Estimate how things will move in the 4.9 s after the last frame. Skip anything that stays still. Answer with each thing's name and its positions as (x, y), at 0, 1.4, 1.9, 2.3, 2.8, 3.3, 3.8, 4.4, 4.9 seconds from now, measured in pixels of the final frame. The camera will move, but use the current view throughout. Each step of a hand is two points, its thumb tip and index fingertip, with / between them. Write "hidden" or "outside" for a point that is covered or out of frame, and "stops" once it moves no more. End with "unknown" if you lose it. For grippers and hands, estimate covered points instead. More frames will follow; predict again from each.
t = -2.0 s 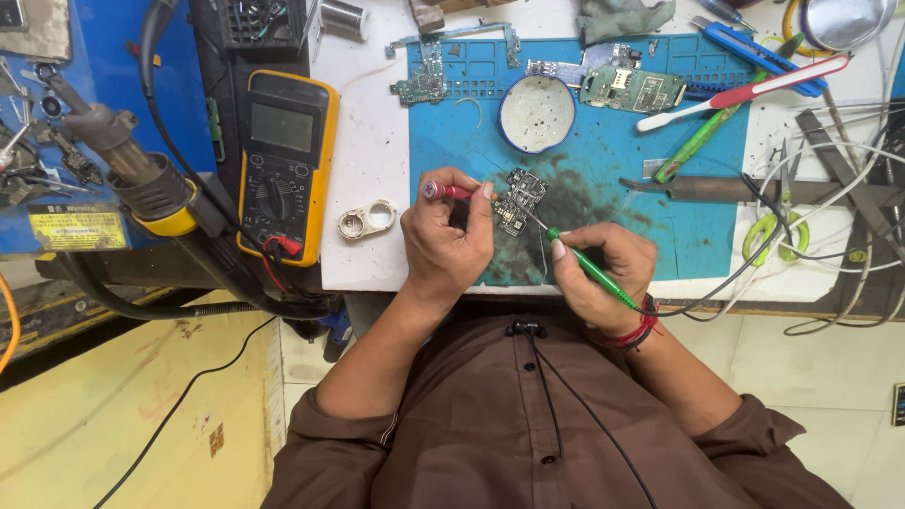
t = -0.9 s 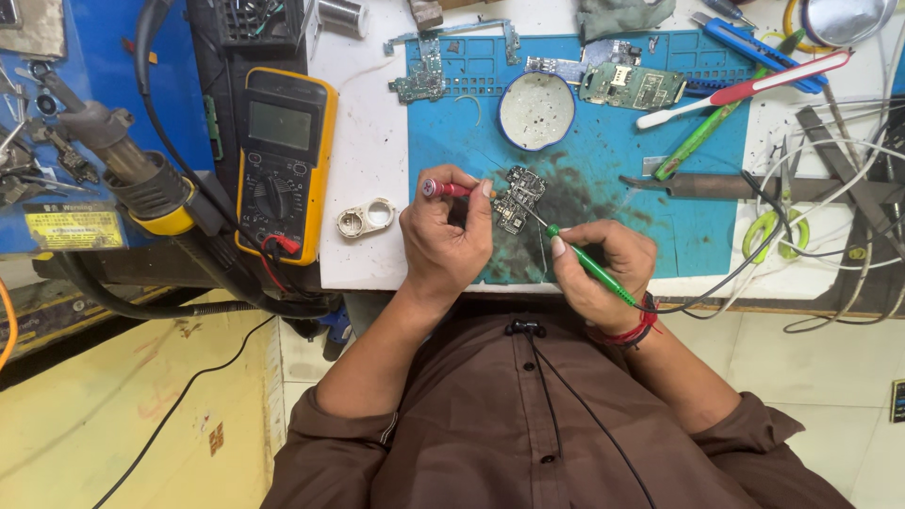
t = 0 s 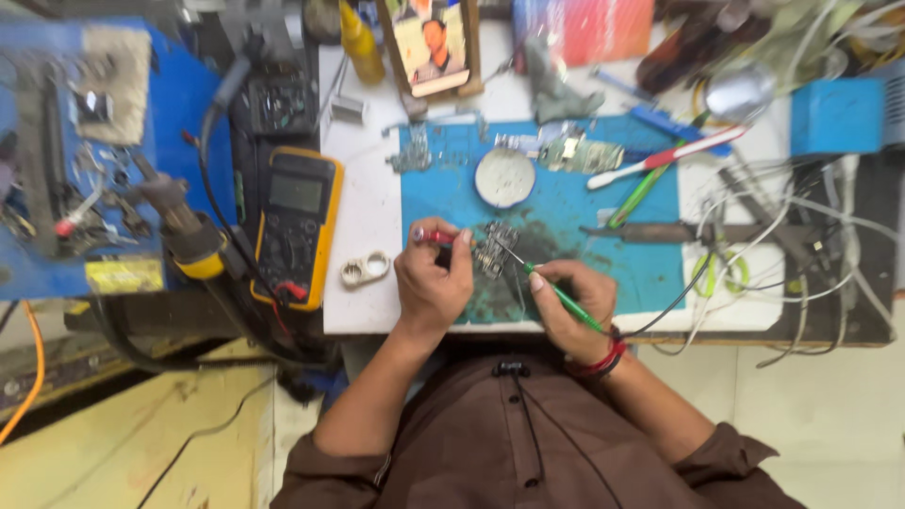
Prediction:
red-handled precision tool: (438, 238) (439, 244) (453, 241) (456, 243) (463, 246) stops
green soldering iron: (556, 290) (556, 264) (572, 298) (567, 301) stops
left hand: (465, 232)/(451, 230) (469, 242)/(455, 238) (482, 239)/(463, 237) (483, 243)/(466, 238) (490, 246)/(472, 241) stops
right hand: (536, 275)/(538, 269) (542, 271)/(562, 225) (554, 287)/(563, 281) (545, 290)/(555, 287) stops

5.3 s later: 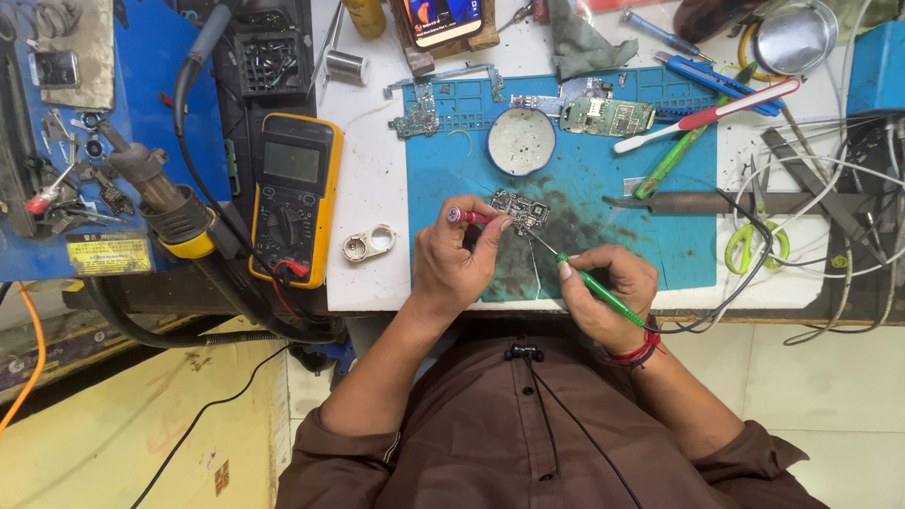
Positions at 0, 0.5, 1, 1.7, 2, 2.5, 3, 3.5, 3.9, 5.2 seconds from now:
red-handled precision tool: (475, 218) (476, 218) (475, 218) (476, 218) (462, 208) (470, 172) (459, 188) (473, 223) (475, 223) (476, 216)
left hand: (505, 217)/(486, 213) (505, 217)/(486, 214) (506, 216)/(487, 213) (505, 218)/(486, 214) (498, 206)/(479, 201) (500, 164)/(480, 159) (491, 177)/(473, 173) (504, 219)/(487, 214) (506, 218)/(490, 215) (507, 211)/(493, 211)

